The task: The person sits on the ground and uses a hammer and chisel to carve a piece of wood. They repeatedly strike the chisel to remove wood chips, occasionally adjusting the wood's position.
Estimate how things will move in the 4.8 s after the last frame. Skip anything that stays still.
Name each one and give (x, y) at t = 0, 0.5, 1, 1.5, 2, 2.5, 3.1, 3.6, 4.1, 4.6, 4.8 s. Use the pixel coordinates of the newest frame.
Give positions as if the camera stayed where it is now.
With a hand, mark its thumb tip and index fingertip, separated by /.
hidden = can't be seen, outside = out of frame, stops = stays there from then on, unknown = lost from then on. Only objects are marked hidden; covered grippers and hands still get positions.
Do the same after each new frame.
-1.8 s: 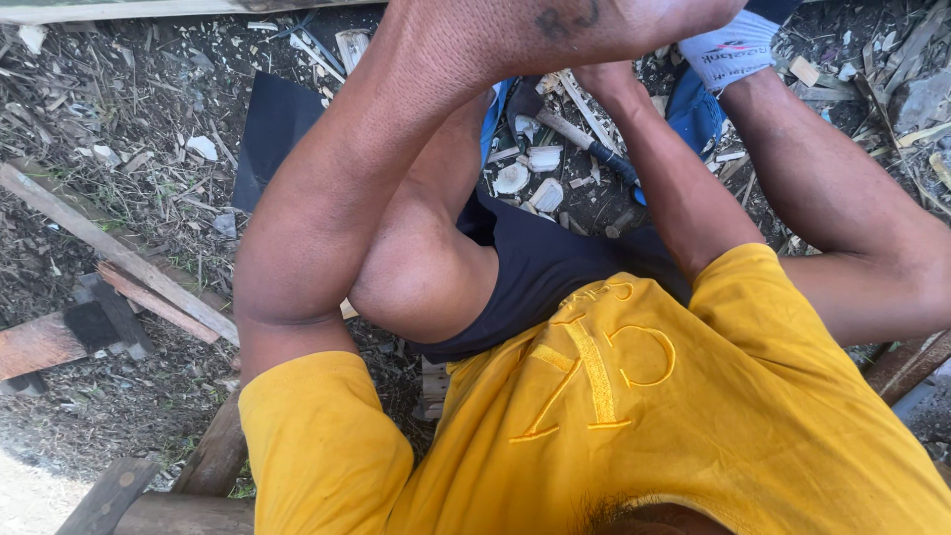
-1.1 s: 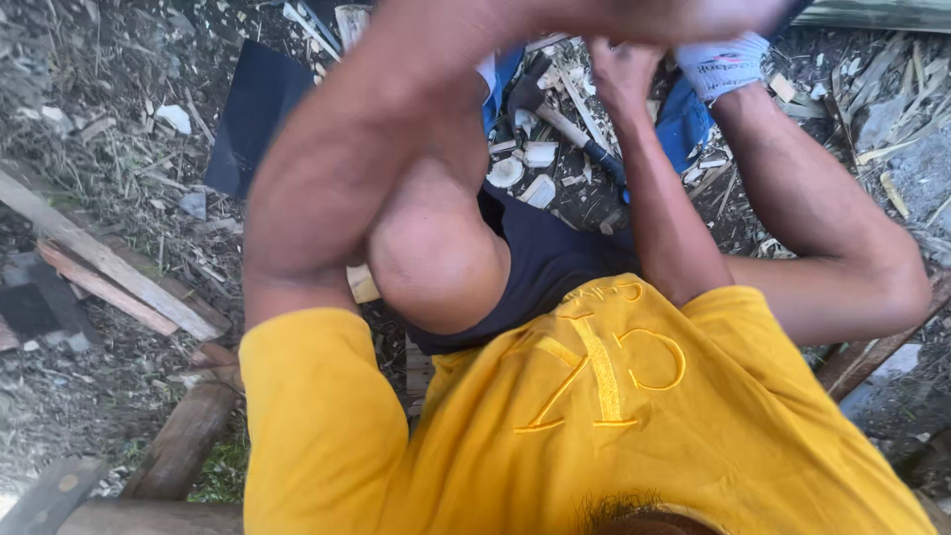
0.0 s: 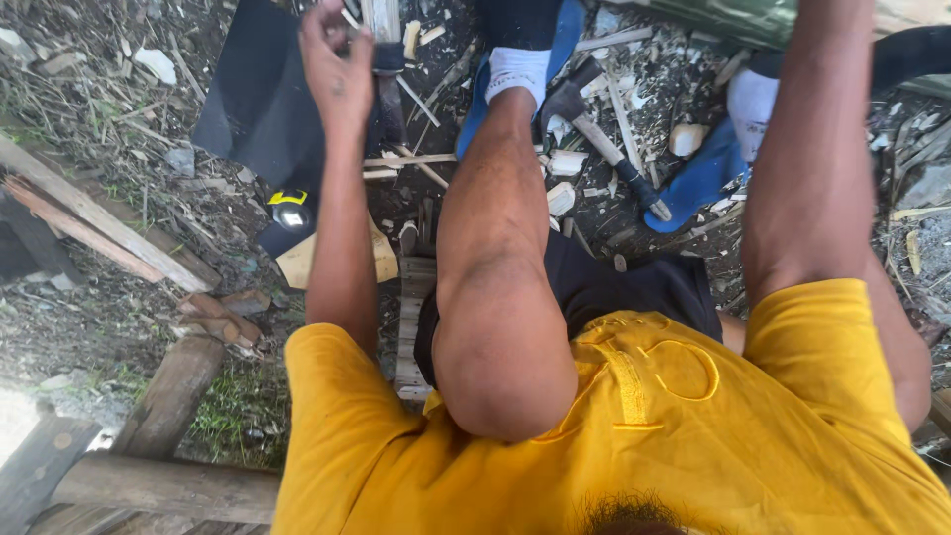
claw hammer: (594, 137) (594, 137) (569, 132) (619, 138) (694, 140) (688, 159) (678, 179) (614, 227) (628, 210) stops
wooden-handled chisel: (385, 45) (348, 27) (465, 68) (611, 118) (629, 109) (632, 106) (631, 99) (640, 93) (646, 96) (638, 101) (638, 101)
green bamboo pole: (728, 18) outside stops
left hand: (369, 25)/outside (374, 45)/(307, 19) outside (583, 106)/(595, 116) (585, 105)/(609, 101) (577, 112)/(613, 97) (583, 105)/(613, 87) (586, 94)/(612, 77) (590, 101)/(618, 82) stops
right hand: (606, 16)/outside (627, 41)/(622, 15) (578, 159)/(592, 145) (617, 171)/(629, 161) (668, 161)/(684, 163) (670, 181)/(671, 165) (658, 197)/(666, 171) (605, 227)/(635, 217) (617, 222)/(629, 200) stops

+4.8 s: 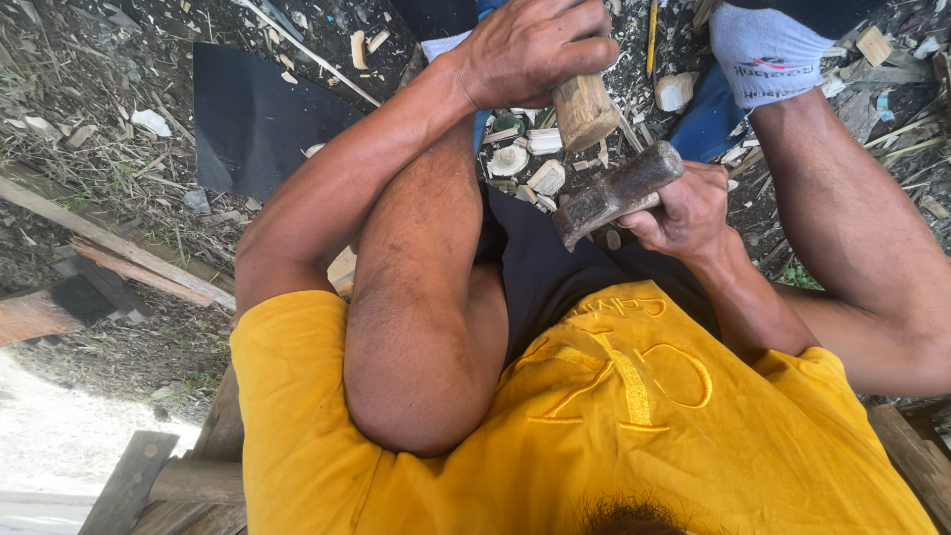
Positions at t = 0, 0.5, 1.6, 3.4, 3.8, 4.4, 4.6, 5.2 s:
claw hammer: (627, 198) (610, 171) (588, 198) (563, 171) (570, 94) (594, 165) (596, 164) (596, 195)
wooden-handled chisel: (581, 104) (572, 98) (549, 83) (546, 48) (545, 6) (555, 46) (580, 4) (579, 101)
left hand: (575, 77)/(596, 58) (575, 81)/(587, 52) (561, 72)/(568, 42) (551, 25)/(563, 3) (558, 18)/outside (558, 29)/outside (581, 17)/outside (583, 89)/(605, 84)
right hand: (613, 218)/(631, 189) (604, 196)/(650, 182) (581, 210)/(630, 186) (566, 185)/(606, 169) (577, 133)/(603, 133) (589, 189)/(627, 178) (589, 192)/(629, 179) (591, 217)/(631, 190)

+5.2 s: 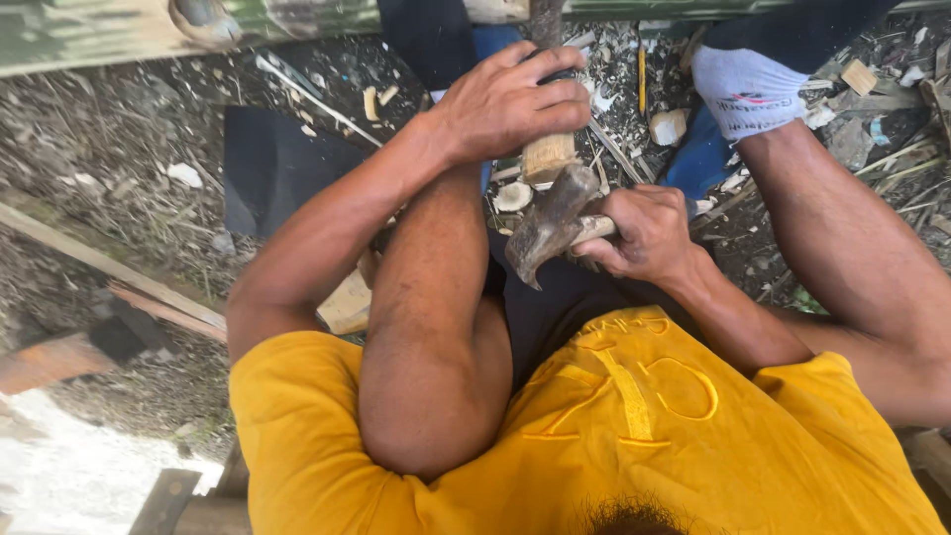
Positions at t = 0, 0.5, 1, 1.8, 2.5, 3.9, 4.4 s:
claw hammer: (571, 226) (576, 215) (558, 207) (554, 217) (515, 263) (574, 217) (580, 212)
wooden-handled chisel: (548, 137) (514, 131) (509, 128) (502, 100) (528, 74) (538, 128) (522, 142)
left hand: (551, 125)/(571, 120) (522, 104)/(539, 103) (517, 94)/(533, 93) (514, 73)/(529, 61) (540, 58)/(551, 29) (547, 142)/(563, 111) (526, 132)/(546, 129)
right hand: (567, 247)/(606, 219) (575, 242)/(615, 212) (560, 229)/(615, 217) (542, 213)/(606, 195) (531, 264)/(582, 225) (573, 242)/(619, 228) (580, 239)/(620, 219)

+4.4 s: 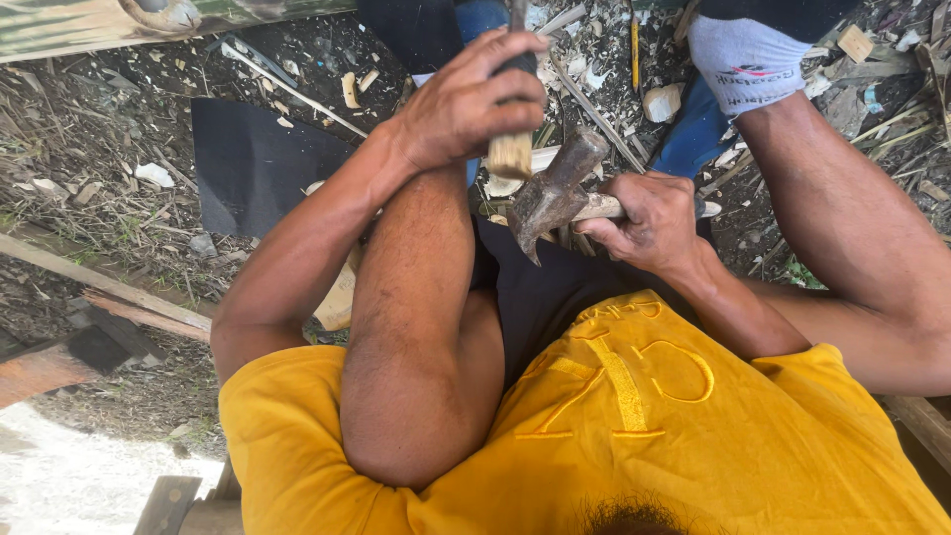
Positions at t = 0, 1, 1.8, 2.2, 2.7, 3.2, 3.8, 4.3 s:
claw hammer: (572, 201) (573, 179) (589, 254) (569, 187) (579, 167) (601, 172) (604, 207) (570, 209)
wooden-handled chisel: (511, 131) (535, 116) (555, 106) (546, 116) (559, 101) (573, 97) (576, 78) (564, 122)
left hand: (515, 121)/(535, 116) (537, 110)/(562, 107) (533, 101)/(573, 75) (537, 94)/(566, 97) (555, 84)/(582, 79) (560, 74)/(586, 65) (560, 68)/(586, 47) (553, 99)/(578, 97)
right hand: (572, 228)/(613, 206) (575, 220)/(634, 213) (572, 211)/(625, 199) (575, 213)/(632, 203) (583, 208)/(640, 206) (583, 186)/(627, 171) (587, 183)/(627, 176) (573, 227)/(621, 211)

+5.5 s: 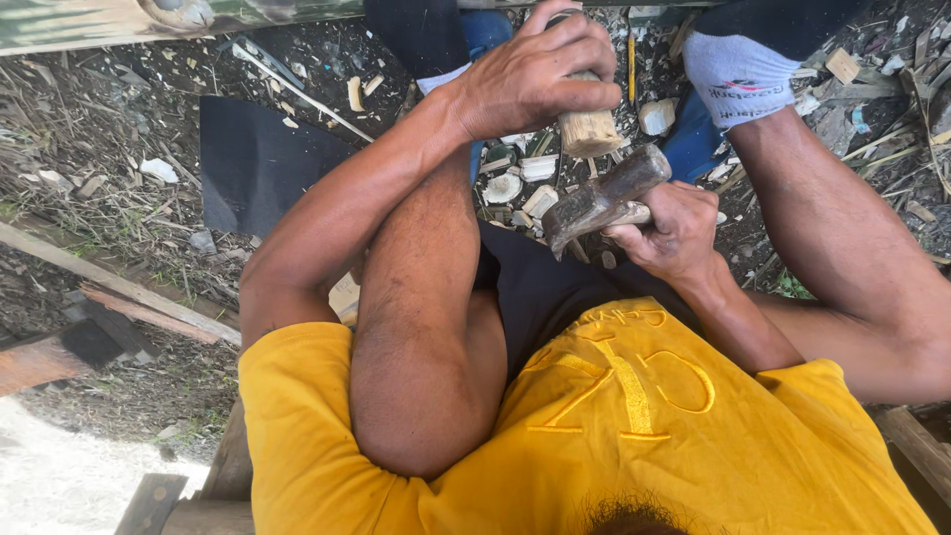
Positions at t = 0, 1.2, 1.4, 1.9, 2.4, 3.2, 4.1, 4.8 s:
claw hammer: (615, 205) (621, 140) (618, 149) (617, 131) (622, 178) (616, 177) (593, 188) (556, 137)
wooden-handled chisel: (585, 119) (601, 88) (609, 83) (588, 71) (525, 138) (506, 114) (498, 102) (517, 72)
left hand: (576, 106)/(605, 108) (597, 76)/(623, 63) (603, 79)/(626, 58) (576, 61)/(604, 48) (527, 117)/(548, 115) (512, 87)/(532, 85) (511, 78)/(534, 70) (542, 42)/(541, 44)
right hand: (593, 226)/(630, 204) (622, 179)/(640, 180) (622, 176)/(634, 176) (610, 166)/(624, 168) (609, 211)/(646, 213) (605, 213)/(638, 215) (591, 223)/(630, 216) (558, 178)/(610, 179)

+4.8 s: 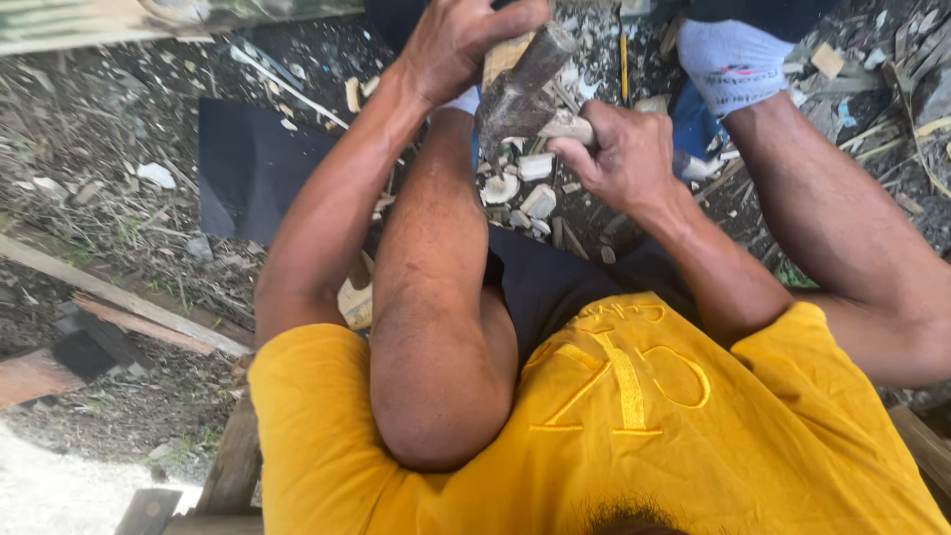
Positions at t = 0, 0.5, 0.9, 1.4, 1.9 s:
claw hammer: (547, 116) (571, 109) (568, 34) (647, 130) (558, 146)
wooden-handled chisel: (507, 53) outside (532, 46) (521, 107) (498, 81)
left hand: (531, 22)/(529, 25) outside unknown
right hand: (551, 156)/(601, 157) (573, 133)/(613, 133) (577, 61)/(609, 69) (640, 164)/(656, 176) (559, 178)/(612, 179)

